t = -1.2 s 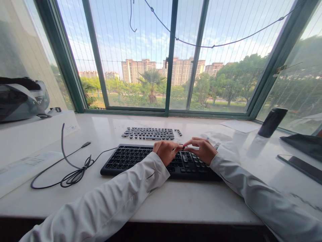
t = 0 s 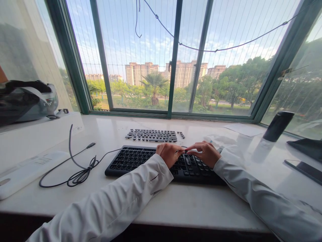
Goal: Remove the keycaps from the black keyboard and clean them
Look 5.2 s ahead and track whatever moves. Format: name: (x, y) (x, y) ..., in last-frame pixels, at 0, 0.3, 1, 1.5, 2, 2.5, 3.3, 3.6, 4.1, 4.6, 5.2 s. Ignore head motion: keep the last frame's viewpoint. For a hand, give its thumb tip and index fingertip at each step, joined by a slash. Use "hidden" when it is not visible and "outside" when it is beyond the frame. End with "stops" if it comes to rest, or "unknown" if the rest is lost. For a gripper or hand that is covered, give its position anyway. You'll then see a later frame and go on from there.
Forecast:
left hand: (185, 152)/(185, 149) (185, 152)/(184, 150) (185, 152)/(185, 150) (185, 153)/(185, 150) (185, 153)/(185, 150) (184, 153)/(185, 151) (183, 156)/(188, 156) (182, 159)/(185, 159) (187, 159)/(184, 162) (178, 153)/(178, 154) (175, 153)/(175, 154)
right hand: (187, 152)/(186, 150) (187, 153)/(186, 150) (187, 154)/(186, 152) (187, 154)/(186, 152) (187, 155)/(186, 151) (187, 155)/(186, 152) (188, 156)/(186, 154) (190, 157)/(189, 160) (191, 159)/(191, 163) (193, 150)/(189, 149) (196, 147)/(194, 146)

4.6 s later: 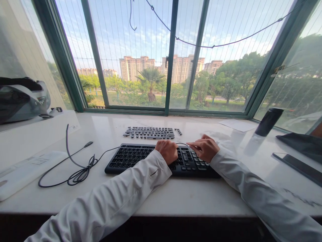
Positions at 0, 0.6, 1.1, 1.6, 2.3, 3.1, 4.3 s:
black keycap: (176, 130) (176, 130) (176, 130) (175, 129) (179, 134) (180, 144) (177, 144)
left hand: (176, 149)/(175, 150) (173, 150)/(173, 150) (172, 150)/(172, 149) (173, 150)/(173, 150) (178, 145)/(179, 133) (183, 146)/(181, 141) (181, 147)/(178, 143)
right hand: (190, 146)/(186, 145) (193, 144)/(190, 143) (182, 130)/(183, 129) (175, 130)/(175, 128) (180, 136)/(180, 137) (181, 142)/(180, 145) (214, 139)/(224, 140)

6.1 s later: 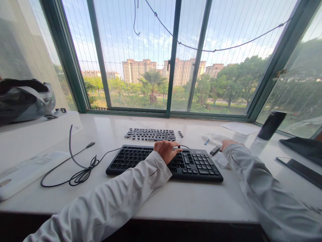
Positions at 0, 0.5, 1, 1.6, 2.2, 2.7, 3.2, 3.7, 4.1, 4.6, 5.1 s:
black keycap: (179, 147) (179, 146) (179, 146) (182, 144) (183, 144) (183, 144) (183, 145) (184, 145) (184, 146) (184, 144) (184, 142)
white cleaning wipe: (222, 159) (214, 154) (202, 147) (193, 157) (196, 159) (205, 158) (203, 160) (200, 163) (197, 160) (195, 163) (195, 149)
left hand: (183, 150)/(179, 145) (183, 150)/(179, 145) (183, 149)/(180, 144) (186, 148)/(183, 143) (184, 146)/(186, 143) (185, 147)/(183, 143) (184, 147)/(183, 144) (186, 148)/(185, 145) (184, 148)/(184, 144) (185, 149)/(184, 147) (186, 145)/(183, 139)

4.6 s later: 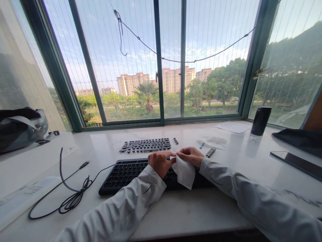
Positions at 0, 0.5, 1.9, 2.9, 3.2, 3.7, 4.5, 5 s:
black keycap: (176, 151) (176, 149) (177, 154) (179, 158) stops
white cleaning wipe: (184, 171) (184, 156) (207, 146) (205, 144) stops
left hand: (177, 157)/(176, 154) (178, 153)/(175, 147) (180, 156)/(175, 153) (182, 161)/(174, 159) (180, 159)/(173, 160) (178, 157)/(179, 155) (175, 159)/(176, 161) (175, 159)/(177, 161)
right hand: (177, 154)/(176, 158) (180, 146)/(176, 148) (204, 136)/(207, 132) (179, 158)/(177, 158) (180, 159)/(177, 158) (180, 157)/(179, 157) stops

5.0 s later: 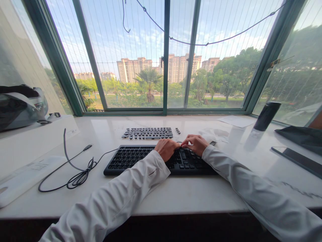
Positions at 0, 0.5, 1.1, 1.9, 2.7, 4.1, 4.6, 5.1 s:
black keycap: (177, 128) (177, 128) (177, 128) (177, 128) (177, 128) (176, 121) (175, 140) (175, 141)
white cleaning wipe: (209, 135) (209, 135) (209, 135) (209, 135) (209, 135) hidden hidden (215, 149)
left hand: (178, 148)/(180, 149) (177, 148)/(179, 149) (177, 148)/(180, 149) (176, 148)/(180, 149) (173, 145)/(176, 146) (168, 140)/(171, 137) (176, 142)/(177, 138) (176, 143)/(176, 138)
right hand: (183, 146)/(182, 146) (183, 146)/(182, 146) (183, 147)/(182, 146) (184, 148)/(183, 149) (185, 149)/(185, 151) (176, 123)/(177, 122) (176, 141)/(175, 142) (205, 136)/(210, 135)

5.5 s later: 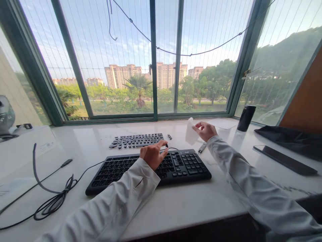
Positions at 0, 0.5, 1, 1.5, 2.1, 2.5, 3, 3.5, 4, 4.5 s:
white cleaning wipe: (192, 133) (173, 154) (174, 155) (174, 154) (172, 145) (178, 148) (171, 154) (175, 153) (177, 148) (176, 150)
right hand: (193, 128)/(195, 129) (170, 147)/(171, 144) (171, 146)/(169, 145) (172, 145)/(172, 144) (171, 140)/(169, 143) (172, 142)/(169, 144) (169, 147)/(168, 148) (171, 144)/(172, 149) (173, 143)/(169, 144) (171, 145)/(171, 147)

